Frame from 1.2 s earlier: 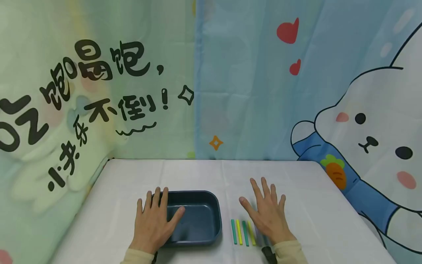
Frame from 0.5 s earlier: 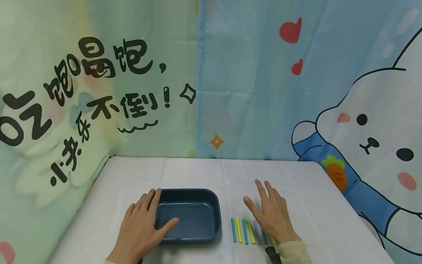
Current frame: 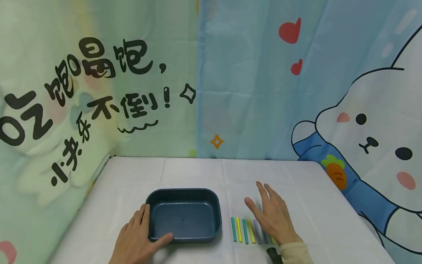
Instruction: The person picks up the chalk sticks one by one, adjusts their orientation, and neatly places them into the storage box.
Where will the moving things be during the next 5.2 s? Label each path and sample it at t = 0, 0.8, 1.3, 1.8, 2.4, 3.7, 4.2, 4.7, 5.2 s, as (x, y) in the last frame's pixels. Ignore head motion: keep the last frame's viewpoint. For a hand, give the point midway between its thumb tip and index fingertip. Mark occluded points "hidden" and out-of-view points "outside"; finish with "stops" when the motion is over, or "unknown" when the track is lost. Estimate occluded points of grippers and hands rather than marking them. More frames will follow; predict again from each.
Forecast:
blue chalk stick: hidden (277, 230) (276, 228) (276, 228) (269, 215) (218, 200) (197, 201) (178, 205) (170, 210)
right hand: (264, 186) (278, 197) (285, 212) (286, 219) (279, 206) (231, 191) (212, 192) (195, 196) (186, 203)

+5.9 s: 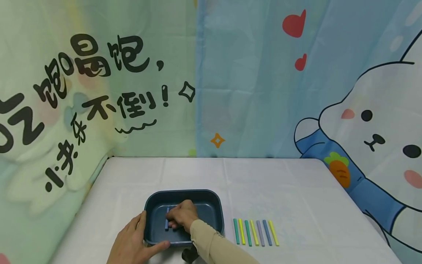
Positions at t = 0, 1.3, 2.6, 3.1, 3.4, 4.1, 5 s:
right hand: (185, 211) (191, 203) (234, 192) (253, 195) (266, 196) (283, 208) (281, 220)

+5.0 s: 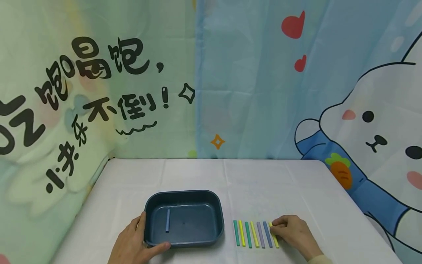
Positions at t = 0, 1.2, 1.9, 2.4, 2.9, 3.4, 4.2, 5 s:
yellow chalk stick: (274, 235) (263, 222) (251, 214) (241, 211) (224, 210) (205, 207) (185, 209) (174, 216)
right hand: (281, 221) (273, 208) (262, 201) (252, 197) (236, 196) (220, 193) (202, 197) (192, 205)

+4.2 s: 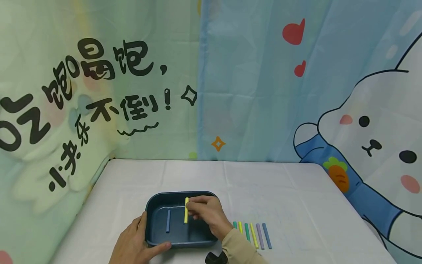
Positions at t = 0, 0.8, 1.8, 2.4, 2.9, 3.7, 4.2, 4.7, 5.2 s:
yellow chalk stick: (186, 210) (175, 216) (173, 220) stops
right hand: (202, 197) (192, 206) (190, 211) (188, 208) (197, 206) (236, 197) (263, 198) (279, 210) (278, 218)

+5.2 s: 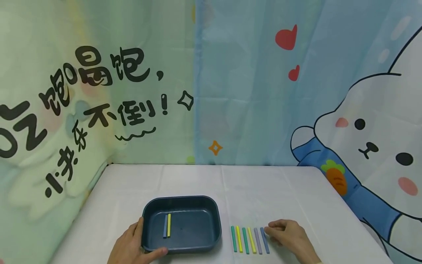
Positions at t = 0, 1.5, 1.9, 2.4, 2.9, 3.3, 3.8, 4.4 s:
blue chalk stick: (265, 241) (265, 240) (264, 238) (259, 232) (249, 222) (235, 215) (215, 211) (196, 208)
right hand: (276, 221) (273, 226) (273, 225) (269, 218) (259, 208) (246, 202) (228, 198) (211, 195)

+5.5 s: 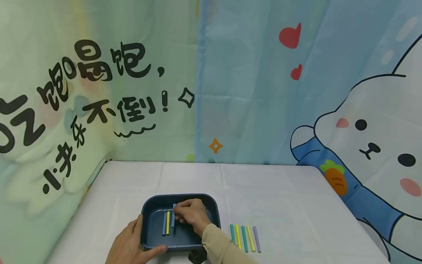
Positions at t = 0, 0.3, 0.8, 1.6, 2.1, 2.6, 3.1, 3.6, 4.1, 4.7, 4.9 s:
right hand: (191, 204) (191, 209) (190, 211) (189, 209) (194, 205) (205, 200) (225, 197) (250, 201) (266, 213) (269, 224) (268, 225)

